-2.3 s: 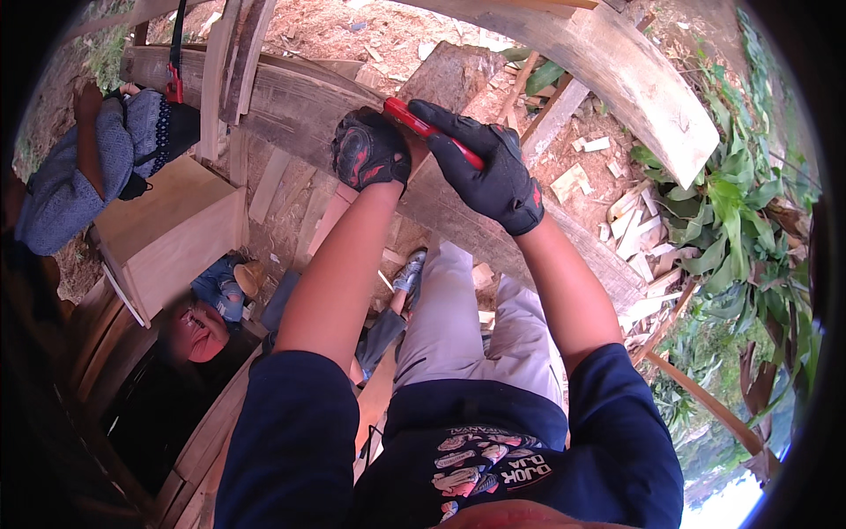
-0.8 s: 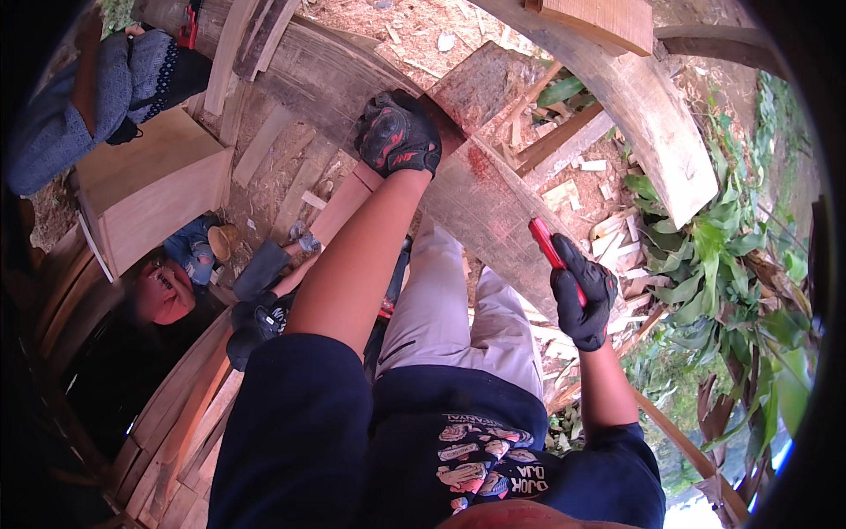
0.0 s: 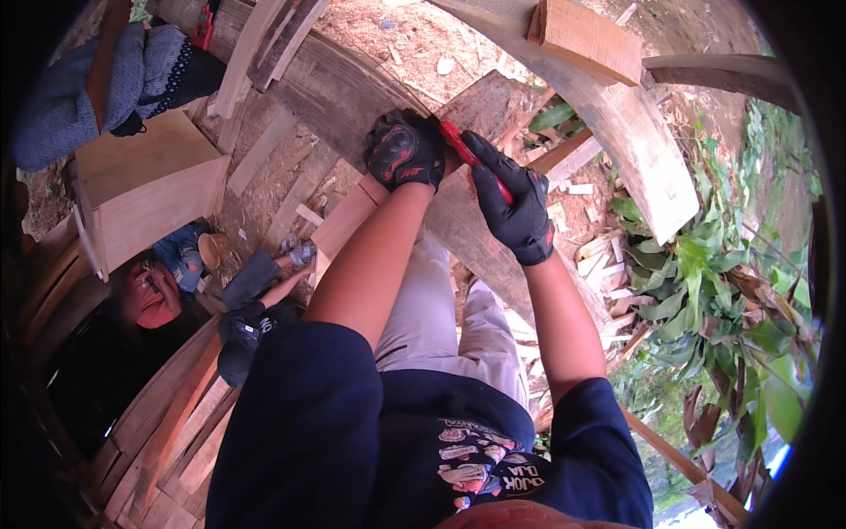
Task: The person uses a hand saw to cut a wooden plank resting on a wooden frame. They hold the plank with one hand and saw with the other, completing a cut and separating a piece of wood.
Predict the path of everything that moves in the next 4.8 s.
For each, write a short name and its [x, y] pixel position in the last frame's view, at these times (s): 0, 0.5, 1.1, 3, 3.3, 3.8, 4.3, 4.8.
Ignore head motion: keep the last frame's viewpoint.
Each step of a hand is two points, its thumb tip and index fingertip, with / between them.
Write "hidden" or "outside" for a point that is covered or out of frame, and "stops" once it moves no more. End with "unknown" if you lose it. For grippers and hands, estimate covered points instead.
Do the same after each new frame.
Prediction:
hand saw with red handle: [439, 123] [487, 180] [524, 243] [625, 319] [622, 374] [593, 413] [574, 422] [594, 429]
reddish-brown wooden plank: [426, 153] [424, 167] [421, 163] [416, 162] [409, 174] [413, 183] [415, 175] [419, 174]
left hand: [420, 119]/[404, 123] [416, 123]/[405, 128] [414, 119]/[400, 123] [424, 116]/[416, 116] [474, 161]/[447, 126] [456, 212]/[463, 143] [451, 190]/[475, 156] [455, 181]/[463, 138]
right hand: [481, 173]/[471, 142] [530, 270]/[528, 238] [553, 323]/[553, 294] [637, 423]/[654, 379] [622, 459]/[644, 423] [583, 484]/[607, 453] [567, 485]/[592, 454] [582, 482]/[603, 455]

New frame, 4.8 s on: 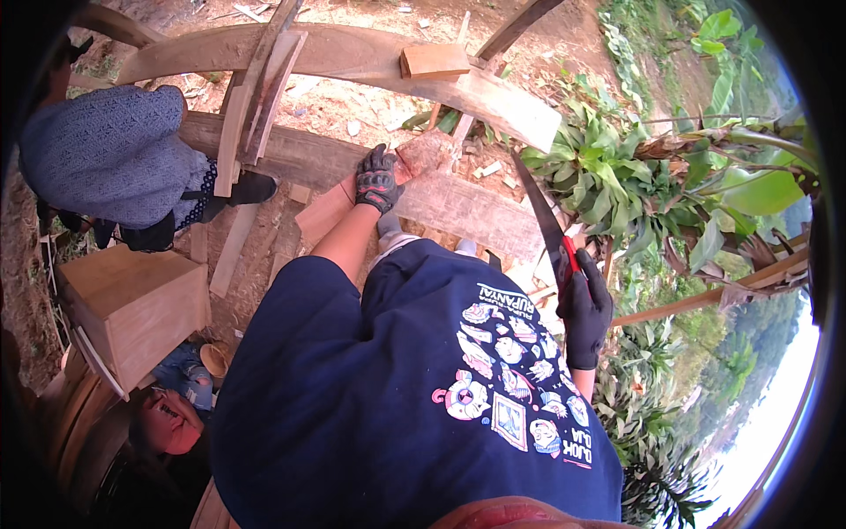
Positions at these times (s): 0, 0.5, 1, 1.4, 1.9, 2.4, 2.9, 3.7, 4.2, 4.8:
hand saw with red handle: [554, 238] [550, 232] [535, 217] [487, 209] [481, 209] [478, 202] [399, 138] [410, 163] [479, 215] [387, 144]
left hand: [399, 181]/[392, 153] [497, 218]/[497, 173] [385, 194]/[373, 157] [395, 199]/[384, 167] [399, 187]/[391, 172] [403, 185]/[390, 173] stops
right hand: [579, 275]/[579, 255] [577, 266]/[574, 247] [561, 257]/[564, 235] [518, 259]/[520, 231] [511, 266]/[514, 231] [500, 239]/[505, 221] [425, 154]/[419, 147] [436, 186]/[435, 176] [518, 249]/[512, 237] [416, 156]/[409, 147]

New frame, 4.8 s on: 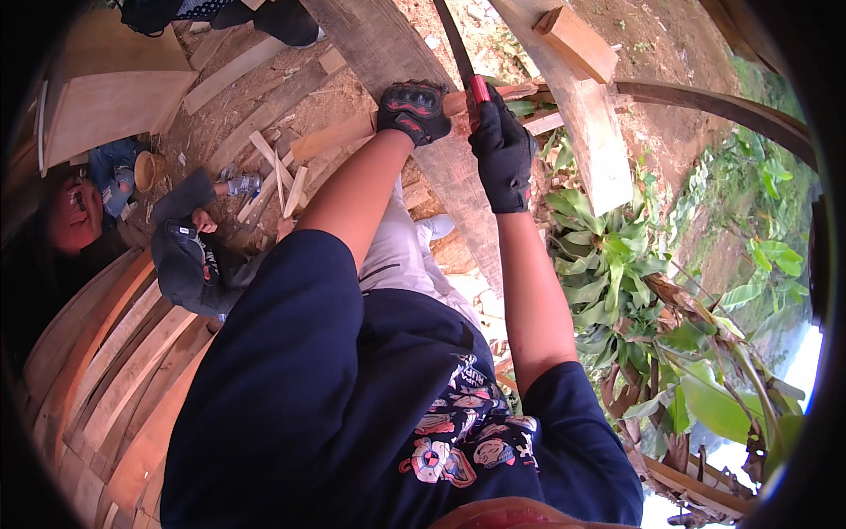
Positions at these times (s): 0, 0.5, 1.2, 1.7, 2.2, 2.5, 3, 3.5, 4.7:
hand saw with red handle: [465, 69] [477, 97] [510, 182] [466, 76] [500, 192] [534, 206] [476, 70] [475, 79] [467, 60]
right hand: [487, 108]/[484, 93] [496, 139]/[491, 129] [520, 259]/[526, 232] [484, 119]/[489, 111] [518, 255]/[519, 239] [548, 301]/[552, 268] [498, 105]/[504, 84] [494, 110]/[499, 89] [495, 107]/[496, 81]

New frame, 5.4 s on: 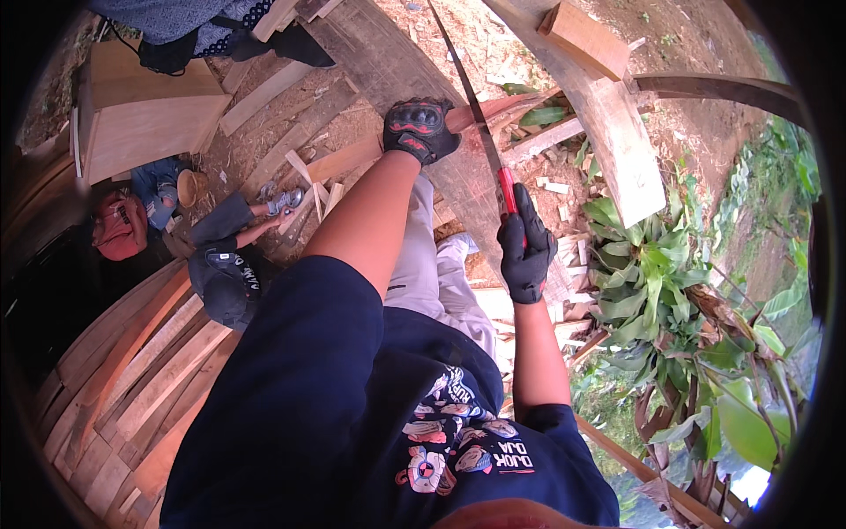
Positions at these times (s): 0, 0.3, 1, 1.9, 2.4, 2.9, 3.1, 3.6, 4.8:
hand saw with red handle: [489, 145] [516, 295] [569, 280] [519, 201] [508, 193] [505, 216] [518, 234] [546, 244] [529, 220]
reddish-brown wooden plank: [418, 132] [427, 120] [444, 124] [401, 80] [403, 81] [405, 90] [408, 88] [406, 87] [438, 72]
left hand: [455, 136]/[444, 115] [461, 126]/[440, 106] [441, 125]/[438, 114] [398, 92]/[406, 63] [402, 106]/[416, 59] [400, 113]/[412, 62] [404, 114]/[415, 60] [414, 123]/[413, 59] [462, 97]/[422, 53]
right hand: [511, 218]/[515, 191] [523, 383]/[534, 361] [578, 354]/[599, 327] [525, 280]/[550, 255] [499, 270]/[528, 247] [488, 301]/[522, 276] [505, 314]/[537, 287] [538, 326]/[558, 296] [503, 308]/[537, 283]

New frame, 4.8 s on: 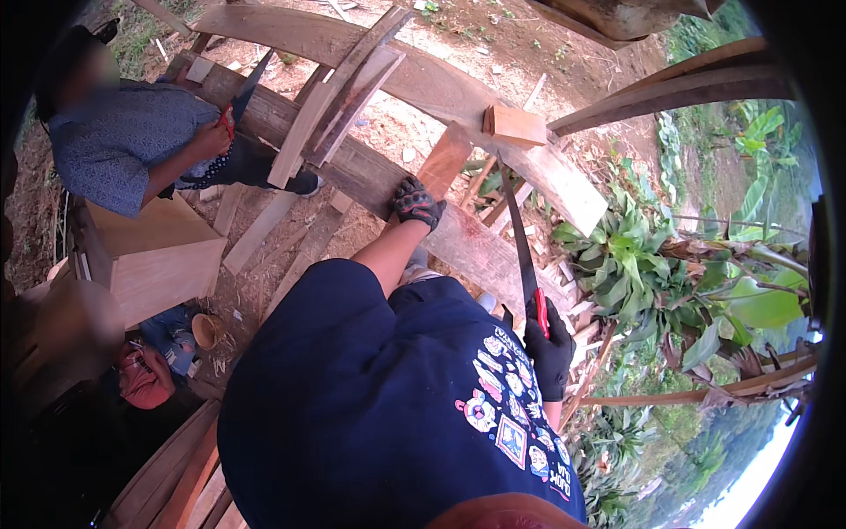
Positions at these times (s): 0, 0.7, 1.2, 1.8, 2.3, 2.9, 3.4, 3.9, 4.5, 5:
hand saw with red handle: [526, 267] [566, 290] [526, 216] [448, 152] [459, 164] [469, 175] [492, 202] [461, 153] [475, 167] [464, 164]
left hand: [445, 201]/[407, 176] [450, 168]/[417, 154] [410, 163]/[399, 173] [419, 159]/[409, 175] [421, 159]/[414, 176] [418, 158]/[409, 174] [414, 159]/[409, 172] [416, 157]/[409, 171] [409, 158]/[397, 171] [412, 157]/[397, 166]
right hand: [533, 321]/[545, 301] [575, 339]/[583, 318] [553, 252]/[550, 237] [476, 170]/[470, 162] [491, 183]/[486, 179] [499, 197]/[495, 189] [524, 229]/[518, 221] [488, 171]/[480, 164] [495, 183]/[486, 178] [484, 182]/[477, 174]

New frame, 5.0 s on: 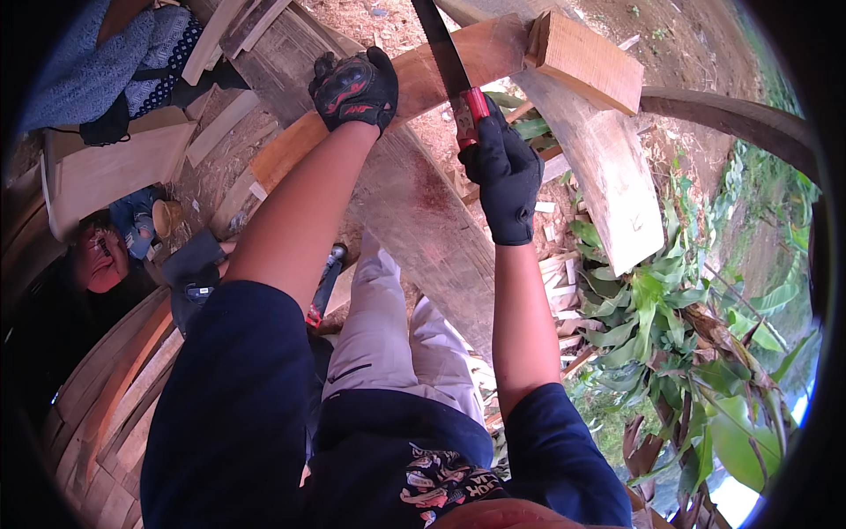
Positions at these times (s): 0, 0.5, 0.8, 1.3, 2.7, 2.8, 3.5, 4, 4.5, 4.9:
hand saw with red handle: [456, 79] [449, 80] [450, 96] [503, 215] [469, 107] [470, 109] [481, 140] [487, 142] [486, 149] [470, 119]
right hand: [482, 123]/[479, 105] [476, 123]/[477, 108] [479, 145]/[482, 127] [535, 280]/[533, 258] [497, 165]/[513, 130] [504, 161]/[513, 133] [506, 201]/[514, 172] [513, 205]/[522, 175] [516, 225]/[525, 196] [498, 186]/[508, 155]

